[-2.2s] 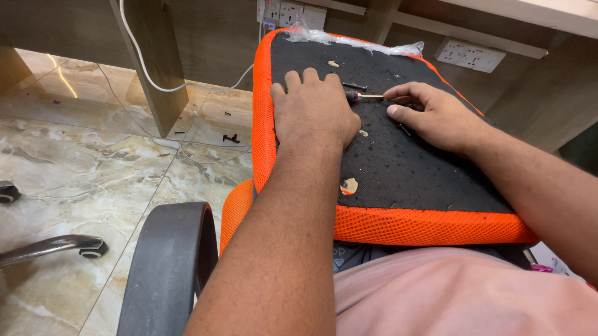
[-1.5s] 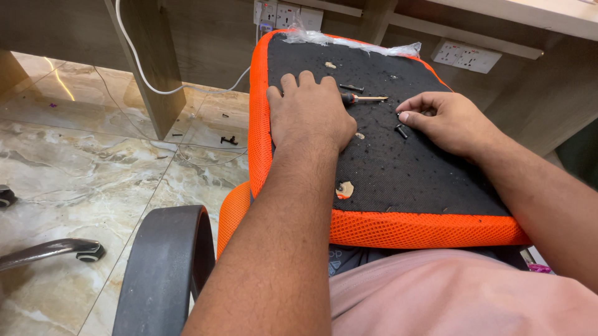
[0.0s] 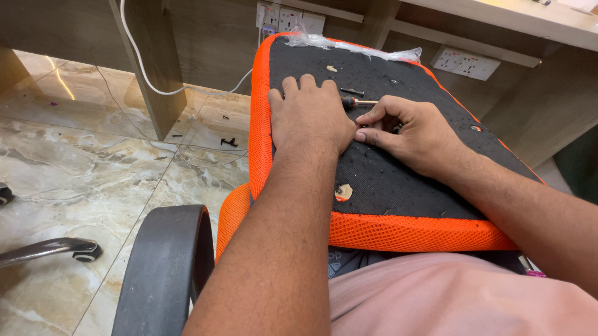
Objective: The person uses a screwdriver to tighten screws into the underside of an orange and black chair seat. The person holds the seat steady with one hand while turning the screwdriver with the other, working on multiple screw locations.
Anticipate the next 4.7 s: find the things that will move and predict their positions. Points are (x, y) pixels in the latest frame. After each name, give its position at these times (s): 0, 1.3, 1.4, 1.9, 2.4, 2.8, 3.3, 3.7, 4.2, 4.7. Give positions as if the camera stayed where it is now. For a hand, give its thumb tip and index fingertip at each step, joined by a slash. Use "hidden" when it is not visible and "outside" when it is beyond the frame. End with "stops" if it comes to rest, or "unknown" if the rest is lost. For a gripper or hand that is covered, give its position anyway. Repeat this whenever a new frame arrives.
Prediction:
left hand: (349, 130)/(324, 102) (344, 123)/(323, 100) (343, 124)/(323, 101) (340, 122)/(323, 102) (341, 125)/(323, 102) (342, 125)/(323, 101) (338, 121)/(323, 101) stops

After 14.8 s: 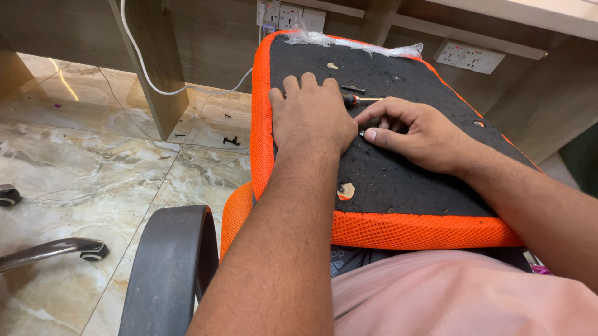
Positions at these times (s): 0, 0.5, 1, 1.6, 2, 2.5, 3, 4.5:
screwdriver with black and red handle: (354, 99) (354, 99) (354, 99) (354, 99) (354, 99) (354, 99) (354, 99) (384, 101)
left hand: (344, 121)/(324, 99) (340, 118)/(324, 98) (341, 121)/(324, 97) (349, 120)/(324, 99) (343, 122)/(324, 98) (343, 123)/(323, 100) (349, 123)/(323, 99) (370, 113)/(367, 80)
right hand: (370, 138)/(358, 126) (367, 137)/(360, 131) (369, 135)/(361, 127) (368, 131)/(362, 132) (372, 131)/(364, 124) (368, 138)/(358, 129) (371, 123)/(363, 128) (389, 108)/(389, 96)

